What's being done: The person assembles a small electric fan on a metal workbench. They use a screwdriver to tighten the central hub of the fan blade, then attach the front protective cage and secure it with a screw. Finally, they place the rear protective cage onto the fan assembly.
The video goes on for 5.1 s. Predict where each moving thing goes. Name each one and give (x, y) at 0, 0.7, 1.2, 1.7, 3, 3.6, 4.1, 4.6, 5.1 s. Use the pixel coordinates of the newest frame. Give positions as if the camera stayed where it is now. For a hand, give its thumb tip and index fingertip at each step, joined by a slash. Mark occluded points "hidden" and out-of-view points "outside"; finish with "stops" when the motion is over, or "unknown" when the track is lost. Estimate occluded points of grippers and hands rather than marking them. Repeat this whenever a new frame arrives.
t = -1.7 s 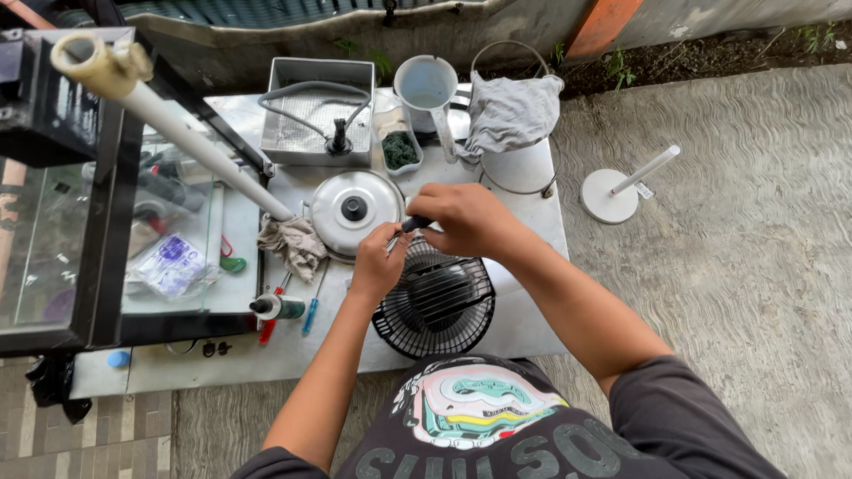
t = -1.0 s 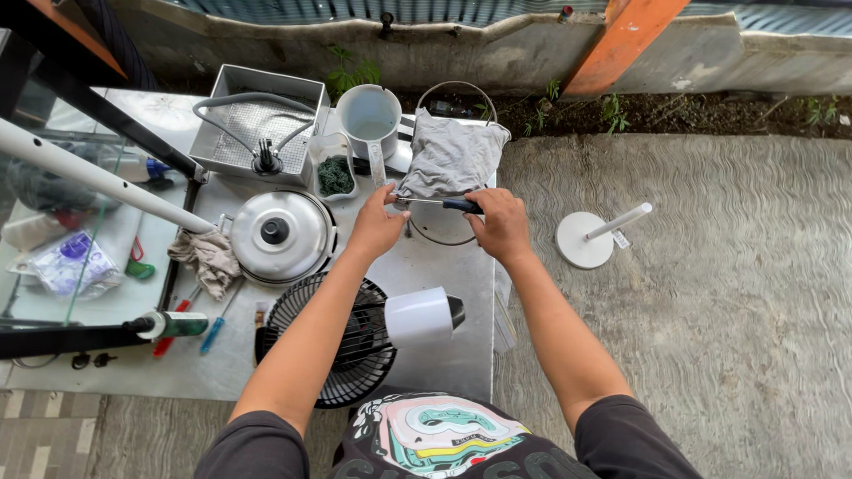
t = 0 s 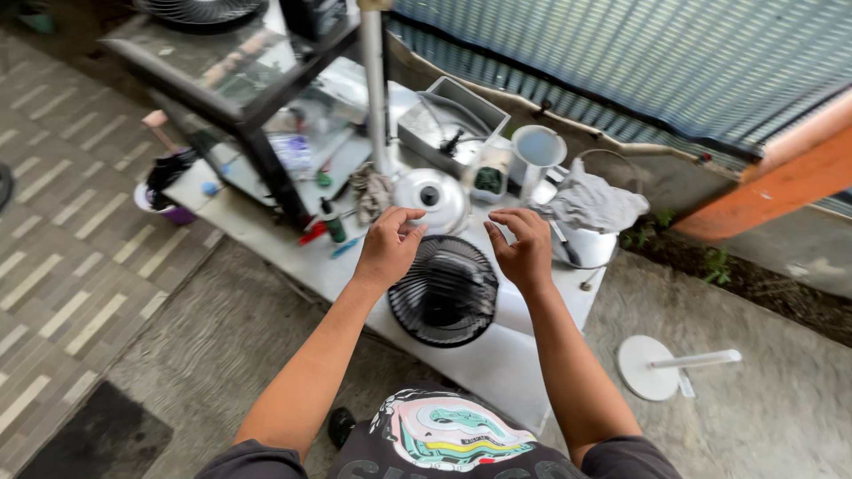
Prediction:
dark-handled screwdriver: (566, 246) (566, 246) (566, 246) (566, 246) (566, 246) (572, 204) (555, 208) (552, 204) (547, 197)
left hand: (423, 227)/(422, 216) (201, 223)/(202, 212) (217, 70)/(216, 63) (252, 49)/(249, 50) (443, 187)/(437, 196) (546, 184)/(537, 193) (526, 193)/(526, 198) (518, 176)/(522, 177) (504, 177)/(510, 174)
right hand: (487, 223)/(492, 217) (278, 205)/(278, 193) (245, 63)/(243, 56) (262, 48)/(251, 45) (453, 196)/(458, 189) (578, 210)/(582, 203) (562, 213)/(563, 209) (581, 183)/(585, 162) (548, 199)/(548, 180)

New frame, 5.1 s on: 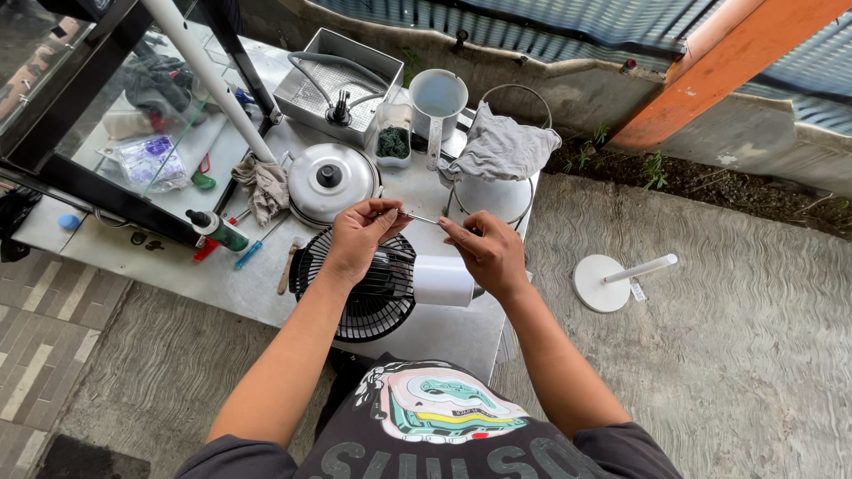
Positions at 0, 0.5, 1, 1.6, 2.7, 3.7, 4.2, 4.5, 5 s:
dark-handled screwdriver: (450, 225) (419, 225) (412, 204) (443, 216) (479, 220) (489, 222) (441, 220) (437, 221) (427, 222)
small fan with black cage and white body: (377, 282) (377, 282) (377, 282) (379, 274) (393, 289) (390, 277) (377, 280) stops
small metal screw: (402, 213) (371, 210) (348, 189) (381, 193) (411, 221) (428, 217) (408, 215) hidden hidden
left hand: (394, 212)/(401, 206) (362, 209)/(369, 204) (337, 186)/(346, 183) (357, 194)/(359, 205) (391, 213)/(392, 233) (398, 217)/(391, 220) (380, 217)/(384, 222) stops
right hand: (447, 237)/(439, 221) (422, 237)/(403, 217) (417, 209)/(441, 179) (448, 220)/(469, 207) (491, 219)/(500, 202) (490, 221)/(507, 207) (432, 221)/(443, 202) (425, 221)/(436, 203) (416, 225)/(421, 200)

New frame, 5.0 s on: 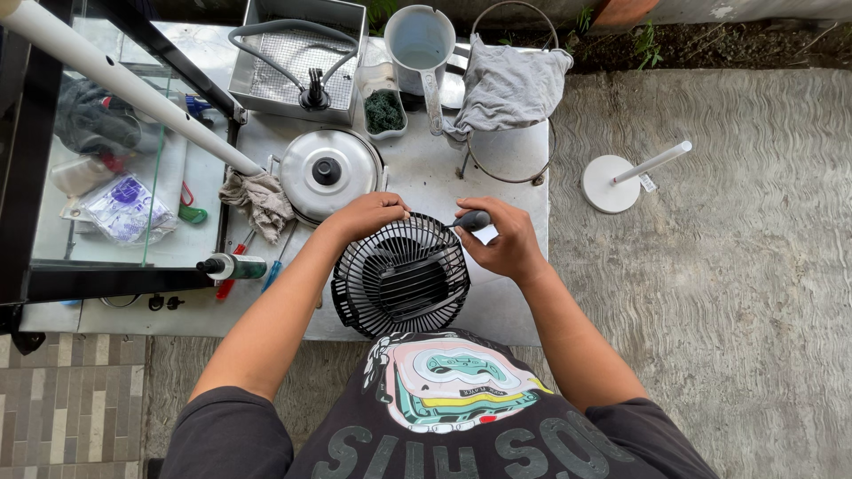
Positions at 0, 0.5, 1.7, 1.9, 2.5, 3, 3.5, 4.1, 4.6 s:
dark-handled screwdriver: (469, 221) (442, 216) (435, 211) (432, 206) (449, 203) stops
left hand: (404, 215)/(406, 215) (397, 212)/(406, 213) (440, 218)/(432, 195) (442, 213)/(438, 198) (446, 217)/(444, 200) (446, 219)/(442, 200) (444, 216)/(450, 186) (446, 213)/(449, 199) (444, 216)/(447, 196)
right hand: (458, 228)/(459, 202) (443, 224)/(429, 183) (430, 219)/(427, 192) (433, 210)/(430, 184) (430, 207)/(456, 190) (427, 204)/(459, 206) (436, 203)/(458, 195) (445, 206)/(460, 198) (430, 205)/(462, 200)

